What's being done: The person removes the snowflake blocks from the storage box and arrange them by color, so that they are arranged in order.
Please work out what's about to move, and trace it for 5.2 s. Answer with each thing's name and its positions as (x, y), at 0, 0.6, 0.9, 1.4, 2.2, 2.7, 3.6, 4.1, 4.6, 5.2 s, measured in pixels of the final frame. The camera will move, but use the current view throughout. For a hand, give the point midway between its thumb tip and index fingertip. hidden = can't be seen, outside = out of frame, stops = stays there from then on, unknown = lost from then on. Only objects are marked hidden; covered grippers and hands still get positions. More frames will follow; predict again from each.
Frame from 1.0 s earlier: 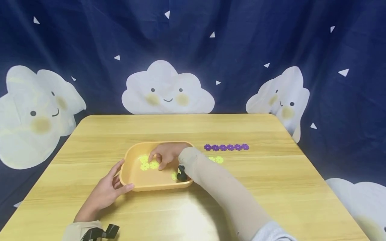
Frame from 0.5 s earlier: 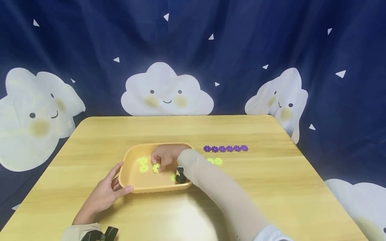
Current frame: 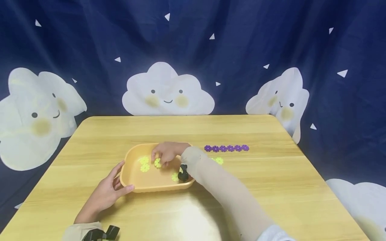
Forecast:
yellow snowflake block: (158, 163) (161, 155) (166, 152) (176, 147) (196, 142) (206, 144) (219, 151) (225, 156) (227, 159) (227, 160)
right hand: (155, 164) (159, 155) (164, 153) (174, 149) (194, 143) (205, 145) (219, 153) (223, 158) stops

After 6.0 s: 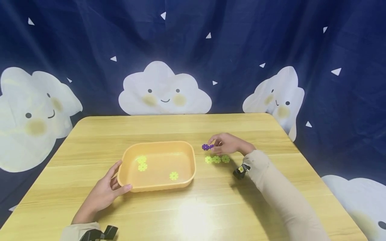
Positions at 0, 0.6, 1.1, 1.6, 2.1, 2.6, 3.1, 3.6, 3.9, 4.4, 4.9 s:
yellow snowflake block: (142, 160) (142, 160) (142, 160) (142, 160) (142, 160) (142, 160) (143, 161) (146, 167) (146, 168) (149, 165) (153, 158)
right hand: (209, 149) (194, 146) (178, 148) (166, 151) (157, 156) (144, 162) (141, 166) (143, 169) (145, 170) (149, 166) (150, 159)

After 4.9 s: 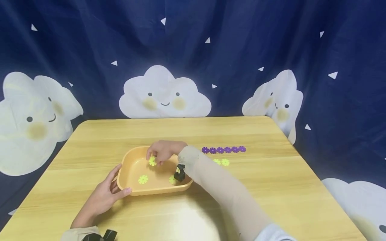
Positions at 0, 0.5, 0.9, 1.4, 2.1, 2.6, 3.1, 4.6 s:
yellow snowflake block: (153, 161) (159, 153) (168, 149) (179, 147) (193, 145) (204, 147) (211, 149) (232, 158)
right hand: (150, 161) (158, 154) (166, 150) (178, 148) (191, 146) (202, 149) (210, 151) (231, 158)

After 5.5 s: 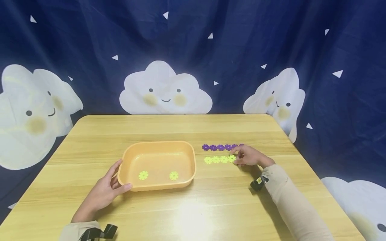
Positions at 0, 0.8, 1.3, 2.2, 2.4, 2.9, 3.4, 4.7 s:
right hand: (232, 160) (228, 155) (218, 151) (195, 146) (190, 146) (175, 149) (157, 158) (143, 177)

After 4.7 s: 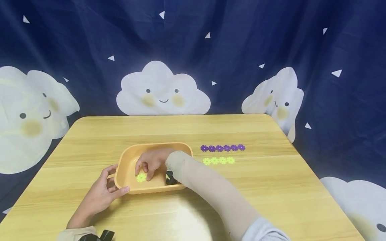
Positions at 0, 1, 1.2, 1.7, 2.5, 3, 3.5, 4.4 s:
yellow snowflake block: (141, 177) (141, 179) (142, 179) (142, 176) (148, 163) (165, 153) (184, 148) (213, 148)
right hand: (140, 179) (140, 180) (139, 182) (142, 176) (145, 164) (164, 154) (182, 150) (211, 149)

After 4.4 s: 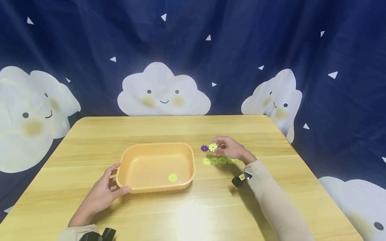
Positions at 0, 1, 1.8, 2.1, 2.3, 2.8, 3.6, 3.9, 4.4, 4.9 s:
yellow snowflake block: (213, 147) (236, 154) (239, 158) (237, 158) (237, 158) (237, 159) (238, 159) (238, 159) (238, 159) hidden
right hand: (211, 148) (235, 154) (239, 158) (238, 158) (239, 158) (239, 158) (235, 155) (224, 149) (204, 148) (186, 149)

